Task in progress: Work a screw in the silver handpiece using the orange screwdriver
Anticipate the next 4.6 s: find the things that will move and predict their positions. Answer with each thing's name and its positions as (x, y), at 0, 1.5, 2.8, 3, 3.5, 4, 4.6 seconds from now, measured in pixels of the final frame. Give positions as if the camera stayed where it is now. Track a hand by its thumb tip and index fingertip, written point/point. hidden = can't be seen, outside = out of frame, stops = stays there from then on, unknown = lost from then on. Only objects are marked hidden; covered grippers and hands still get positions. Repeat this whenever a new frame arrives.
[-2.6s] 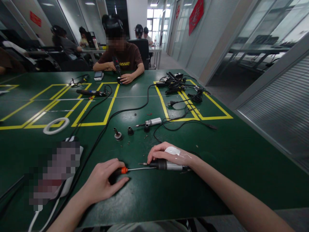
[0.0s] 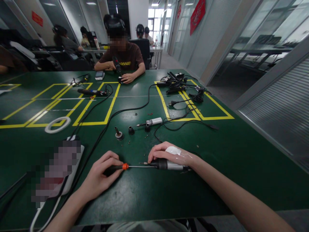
left hand: (121, 167)/(123, 169) (127, 168)/(127, 169) (128, 164)/(126, 168) (128, 170)/(127, 168) (126, 166)/(128, 167) (126, 168)/(127, 168) (126, 168)/(129, 167)

